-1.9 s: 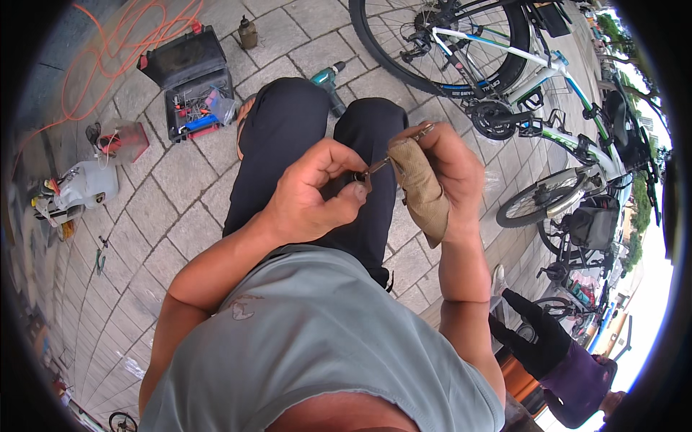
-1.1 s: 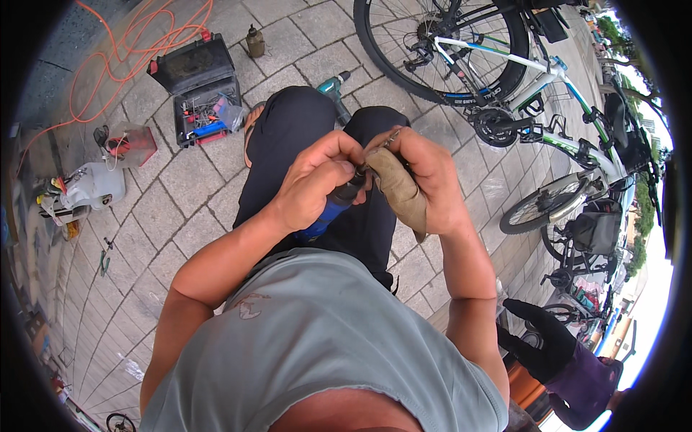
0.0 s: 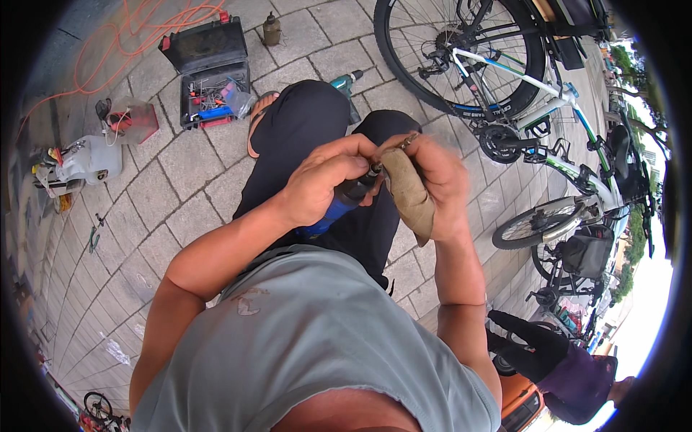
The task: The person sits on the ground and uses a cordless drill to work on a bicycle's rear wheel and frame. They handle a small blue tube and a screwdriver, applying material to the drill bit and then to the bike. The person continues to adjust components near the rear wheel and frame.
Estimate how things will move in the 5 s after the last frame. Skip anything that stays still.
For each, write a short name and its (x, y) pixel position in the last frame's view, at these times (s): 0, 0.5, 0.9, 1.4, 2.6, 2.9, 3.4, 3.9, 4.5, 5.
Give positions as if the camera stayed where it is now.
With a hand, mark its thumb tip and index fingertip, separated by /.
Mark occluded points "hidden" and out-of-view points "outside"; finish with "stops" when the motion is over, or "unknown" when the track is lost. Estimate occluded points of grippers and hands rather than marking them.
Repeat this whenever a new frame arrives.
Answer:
long metal drill bit: (400, 147) (402, 148) (407, 141) (407, 146) (405, 142) (403, 151) (403, 152) (410, 144) (419, 135) (406, 146)
right hand: (386, 158)/(388, 161) (389, 161)/(389, 163) (392, 155)/(394, 154) (396, 158)/(399, 161) (394, 157)/(397, 164) (387, 163)/(387, 165) (390, 160)/(391, 168) (392, 146)/(392, 156) (420, 135)/(426, 130) (413, 143)/(412, 141)

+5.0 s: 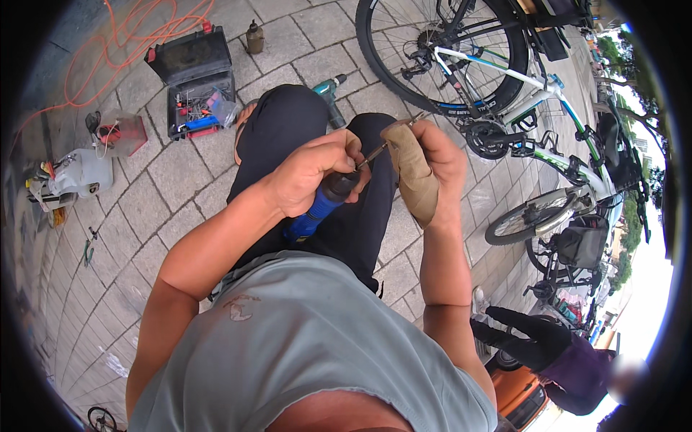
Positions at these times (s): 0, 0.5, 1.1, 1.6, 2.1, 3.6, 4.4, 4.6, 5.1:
blue cordless drill: (321, 207) (322, 208) (323, 203) (324, 202) (318, 199) (485, 165) (477, 162) (477, 163) (474, 183)
long metal drill bit: (385, 145) (372, 158) (371, 154) (382, 132) (365, 123) hidden hidden hidden (514, 133)
small metal screw: hidden hidden hidden hidden hidden hidden (279, 100) (242, 76) hidden
left hand: (345, 161)/(353, 162) (355, 162)/(360, 161) (348, 142)/(364, 153) (348, 144)/(362, 151) (341, 138)/(356, 135) (250, 90)/(246, 96) (272, 101)/(270, 98) (242, 79)/(238, 77) (267, 200)/(262, 204)
right hand: (392, 141)/(391, 139) (375, 153)/(384, 158) (376, 142)/(379, 147) (370, 146)/(370, 148) (356, 146)/(353, 135) (486, 168)/(476, 151) (480, 157)/(468, 159) (477, 158)/(467, 156) (472, 178)/(465, 173)

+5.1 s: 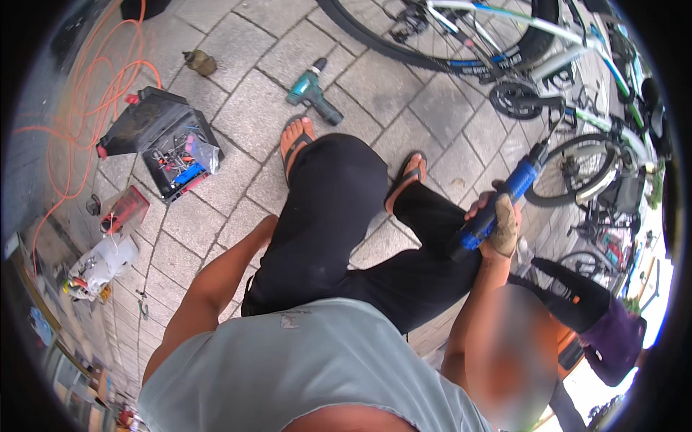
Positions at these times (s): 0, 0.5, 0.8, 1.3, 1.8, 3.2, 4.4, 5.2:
blue cordless drill: (506, 198) (514, 164) (521, 119) (535, 126) (553, 160) (565, 146) (607, 21) (603, 27)
long metal drill bit: (556, 126) (550, 96) (524, 53) (548, 42) (585, 91) (589, 78) hidden hidden
left hand: (286, 220)/(282, 223) (255, 247)/(254, 255) (282, 259)/(281, 267) (316, 206)/(315, 212) (330, 173)/(328, 181) (331, 153)/(333, 160) (342, 85)/(331, 80) unknown
right hand: (504, 196)/(495, 180) (508, 172)/(499, 159) (516, 138)/(507, 117) (528, 137)/(522, 115) (547, 168)/(545, 141) (562, 168)/(552, 136) (610, 37)/(614, 30) (603, 41)/(607, 35)

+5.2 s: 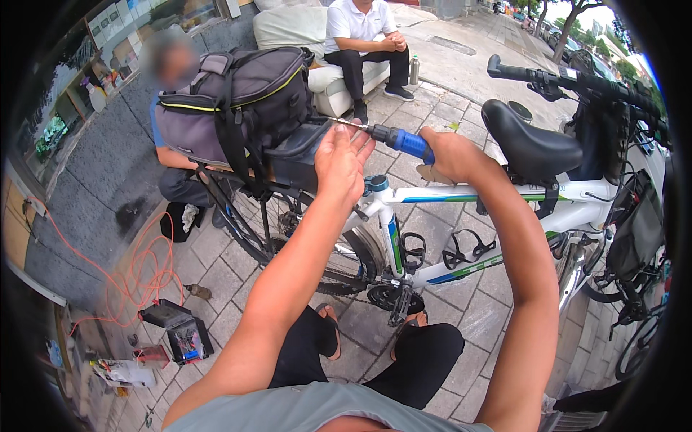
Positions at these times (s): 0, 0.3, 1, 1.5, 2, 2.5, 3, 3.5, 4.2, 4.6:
long metal drill bit: (347, 123) (352, 137) (360, 137) stops
left hand: (340, 124)/(348, 122) (353, 135)/(358, 133) (352, 135)/(361, 131) (352, 134)/(360, 128) (350, 134)/(358, 129) (348, 133)/(358, 129) (349, 133)/(359, 128) (346, 133)/(357, 129) (347, 134)/(356, 127) (341, 131)/(349, 128)
right hand: (427, 163)/(431, 144) (440, 167)/(436, 150) (439, 167)/(433, 151) (440, 168)/(433, 150) (438, 171)/(433, 151) (439, 170)/(434, 151) (439, 170)/(434, 151) (437, 160)/(431, 147) (441, 163)/(436, 150) (442, 162)/(436, 148)

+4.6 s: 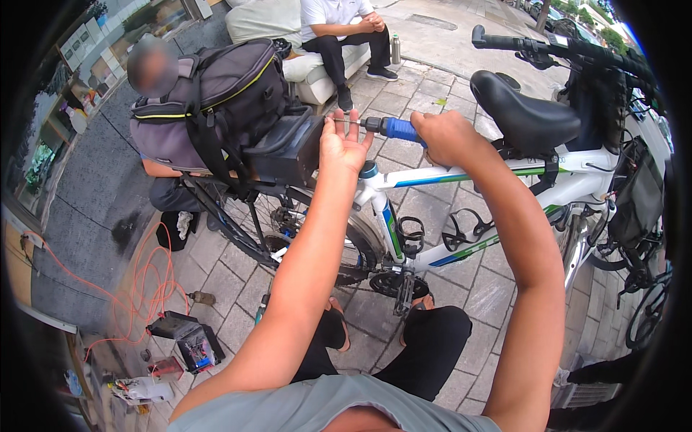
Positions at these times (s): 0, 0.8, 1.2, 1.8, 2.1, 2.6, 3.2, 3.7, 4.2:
blue cordless drill: (408, 131) (418, 123) (414, 121) (411, 141) (406, 142) (404, 143) (402, 148) (399, 145) (395, 145)
long metal drill bit: (345, 121) (351, 113) (346, 104) (350, 145) (345, 142) stops
left hand: (325, 119)/(333, 115) (330, 117)/(337, 116) (329, 118)/(336, 116) (309, 236)/(321, 230) (324, 257)/(339, 251) (334, 251)/(348, 250) (346, 258)/(360, 257) (345, 140)/(339, 128) (320, 140)/(324, 138)
right hand: (434, 141)/(426, 127) (438, 135)/(437, 120) (431, 136)/(433, 119) (437, 149)/(431, 137) (432, 150)/(426, 139) (426, 147)/(422, 141) (425, 164)/(422, 153) (425, 158)/(419, 147) (419, 155)/(416, 146)

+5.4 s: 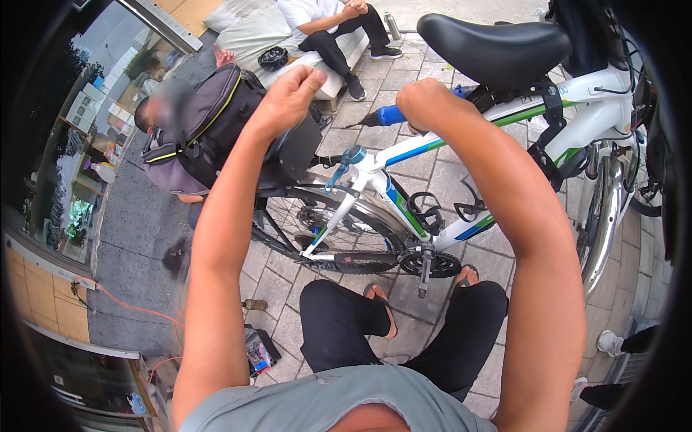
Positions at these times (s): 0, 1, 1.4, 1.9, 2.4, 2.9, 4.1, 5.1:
blue cordless drill: (402, 112) (397, 190) (411, 294) (400, 251) (394, 175) (393, 172) (398, 157) (394, 157)
long metal drill bit: (351, 126) (304, 100) (371, 209) (339, 198) (314, 158) (314, 160) (316, 151) (313, 156)
small metal screw: hidden (355, 281) hidden hidden hidden hidden (322, 171) hidden
left hand: (325, 74)/(324, 84) (345, 285)/(352, 279) (369, 299)/(378, 296) (349, 279)/(351, 275) (302, 159)/(321, 149) (304, 159)/(322, 150) (302, 161)/(304, 149) (300, 160)/(304, 153)
right hand: (423, 121)/(416, 111) (373, 223)/(397, 197) (393, 322)/(404, 292) (396, 292)/(410, 253) (407, 213)/(411, 169) (410, 210)/(410, 166) (417, 186)/(416, 153) (417, 191)/(415, 155)

